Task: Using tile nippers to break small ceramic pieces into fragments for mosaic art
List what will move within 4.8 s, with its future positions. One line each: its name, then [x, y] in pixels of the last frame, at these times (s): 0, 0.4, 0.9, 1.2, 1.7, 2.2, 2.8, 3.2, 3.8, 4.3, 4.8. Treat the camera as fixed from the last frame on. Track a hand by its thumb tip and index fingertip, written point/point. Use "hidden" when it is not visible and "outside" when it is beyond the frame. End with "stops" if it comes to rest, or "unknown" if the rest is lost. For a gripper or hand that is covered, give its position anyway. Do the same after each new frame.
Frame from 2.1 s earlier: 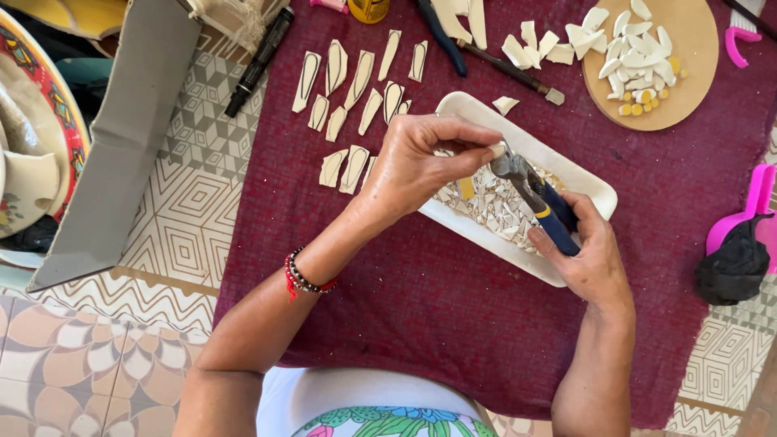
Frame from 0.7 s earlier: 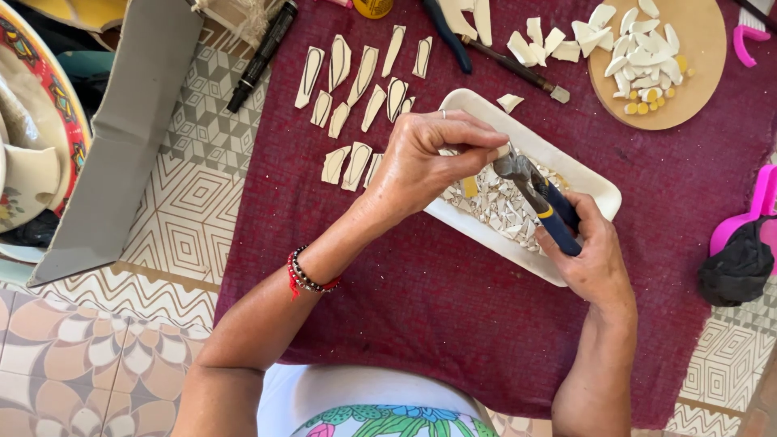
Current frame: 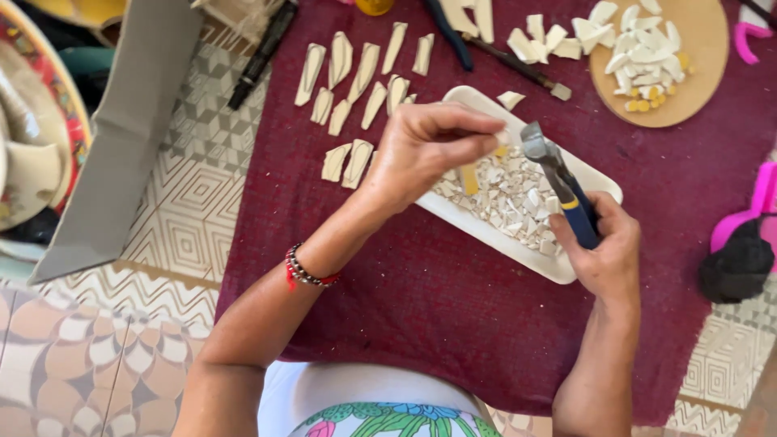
tile nippers with blue handles: [562, 185] [537, 191] [537, 192] [538, 192] [538, 195] [538, 195] [536, 198] [562, 186] [540, 195] stops
left hand: [496, 146]/[501, 127] [494, 144]/[501, 122] [491, 142]/[503, 126] [494, 144]/[505, 129] [492, 147]/[507, 133] [496, 147]/[508, 134] [495, 147]/[503, 124] [487, 139]/[491, 109] [500, 151]/[502, 128] [502, 151]/[507, 130] [502, 152]/[507, 132]
right hand: [554, 216]/[568, 207] [539, 228]/[559, 187] [538, 227]/[562, 186] [538, 229]/[563, 186] [539, 229]/[561, 195] [536, 227]/[557, 202] [533, 220]/[555, 213] [551, 221]/[571, 199] [536, 230]/[560, 192] stops

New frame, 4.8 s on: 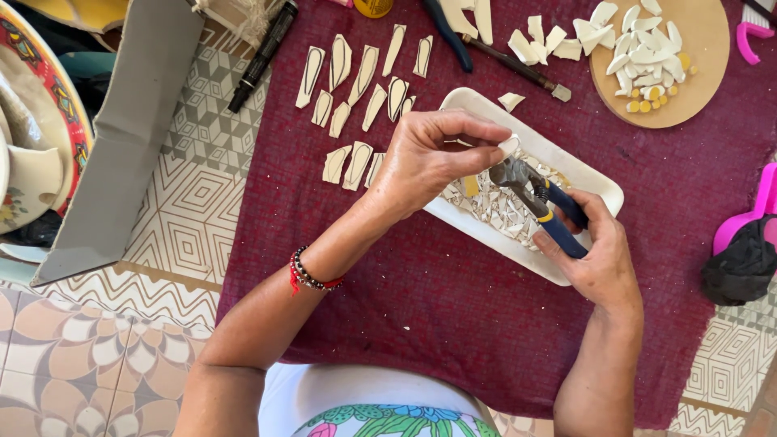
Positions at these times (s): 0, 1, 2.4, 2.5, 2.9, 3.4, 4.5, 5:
right hand: [536, 237]/[560, 195] [540, 233]/[561, 199] [559, 241]/[561, 199] [558, 240]/[561, 201] [559, 242]/[561, 202] [557, 241]/[561, 200] [547, 232]/[553, 213] [556, 234]/[565, 206]

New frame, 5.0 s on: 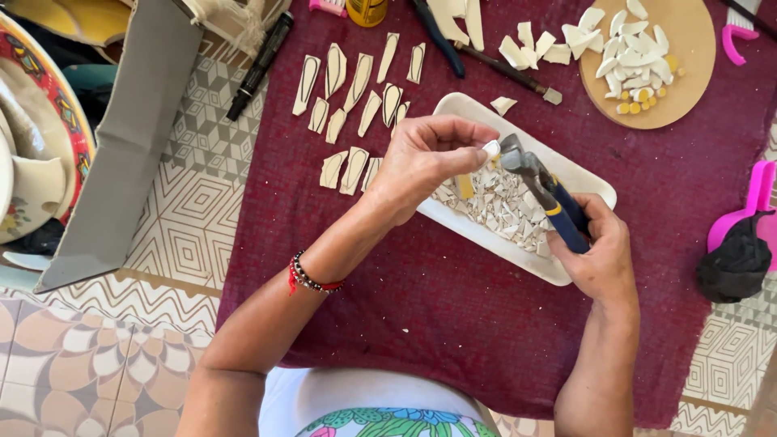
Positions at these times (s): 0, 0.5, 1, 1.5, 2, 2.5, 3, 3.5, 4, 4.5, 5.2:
tile nippers with blue handles: [548, 194] [559, 188] [541, 195] [534, 198] [533, 201] [534, 205] [550, 187] [561, 185] [551, 190] [541, 196] [538, 198]
left hand: [489, 157]/[495, 140] [490, 149]/[496, 134] [490, 148]/[497, 134] [489, 152]/[488, 141] [483, 156]/[488, 150] [485, 158]/[493, 151] [470, 122]/[481, 117] [475, 125]/[487, 117] [481, 148]/[493, 132] [493, 150]/[495, 134] [492, 155]/[496, 141]

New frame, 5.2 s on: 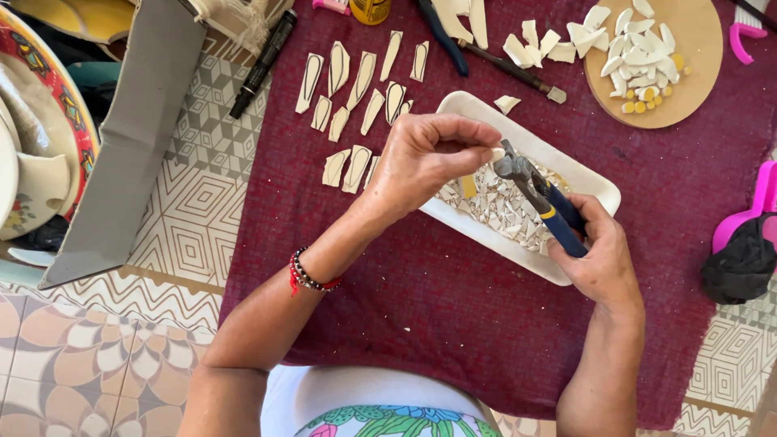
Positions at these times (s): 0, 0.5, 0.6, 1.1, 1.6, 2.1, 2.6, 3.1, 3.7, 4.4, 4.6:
tile nippers with blue handles: [541, 198] [543, 199] [542, 199] [546, 198] [562, 186] [556, 188] [552, 191] [545, 195] [540, 201] stops
white petal-shaped ceramic piece: [497, 154] [496, 153] [496, 154] [499, 148] [496, 139] [484, 139] [486, 133] [492, 134] [500, 141] stops
left hand: [495, 154]/[499, 140] [494, 153]/[499, 137] [493, 154]/[498, 138] [496, 151]/[499, 131] [490, 151]/[494, 121] [490, 148]/[488, 131] [495, 150]/[481, 100] [492, 152]/[498, 105] [496, 155]/[495, 133] [496, 159]/[497, 138] [497, 158]/[498, 139]

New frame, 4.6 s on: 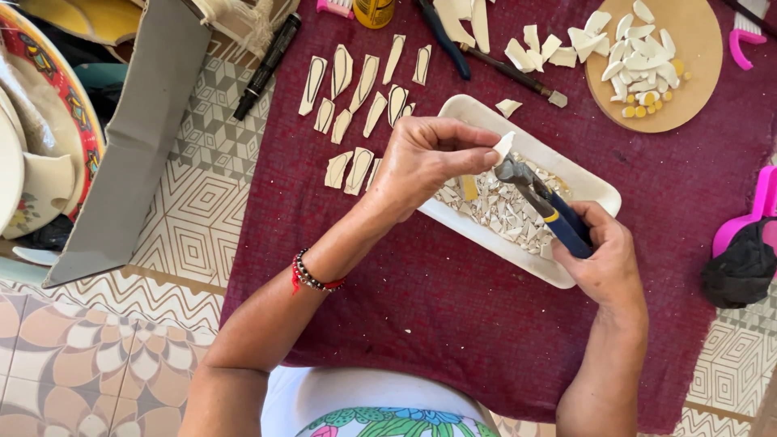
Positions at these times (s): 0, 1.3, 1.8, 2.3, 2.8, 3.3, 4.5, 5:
white petal-shaped ceramic piece: [504, 146] [504, 152] [506, 153] [506, 156] [506, 154] [506, 154] [493, 144] [480, 137]
left hand: [499, 160]/[500, 141] [500, 155]/[505, 136] [497, 157]/[505, 146] [497, 159]/[503, 149] [495, 155]/[502, 148] [496, 155]/[503, 146] [499, 156]/[500, 137] [496, 150]/[497, 113]

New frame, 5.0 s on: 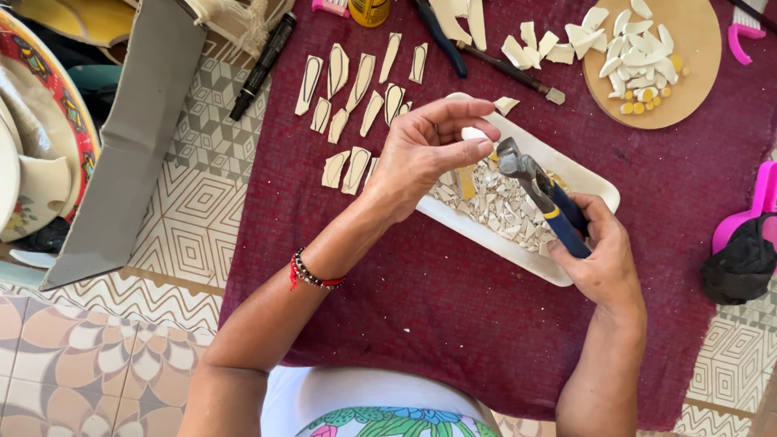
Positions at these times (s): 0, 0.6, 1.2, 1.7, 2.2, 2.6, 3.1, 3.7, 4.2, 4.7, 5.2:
tile nippers with blue handles: [545, 198] [539, 200] [536, 202] [547, 197] [551, 193] [555, 193] [560, 190] [563, 188] [563, 188] [553, 193] [550, 194]
white petal-shaped ceramic piece: [476, 136] [477, 146] [476, 149] [477, 146] [479, 137] [494, 142] [477, 139] [485, 124] [480, 131] [478, 134] [486, 136]
left hand: [492, 149]/[492, 111] [488, 152]/[488, 121] [488, 160]/[490, 115] [492, 160]/[483, 108] [488, 147]/[493, 112] [495, 161]/[486, 115] [489, 149]/[484, 132] [472, 120]/[483, 107] [487, 138]/[493, 123] [488, 145]/[484, 124] [491, 145]/[495, 120]

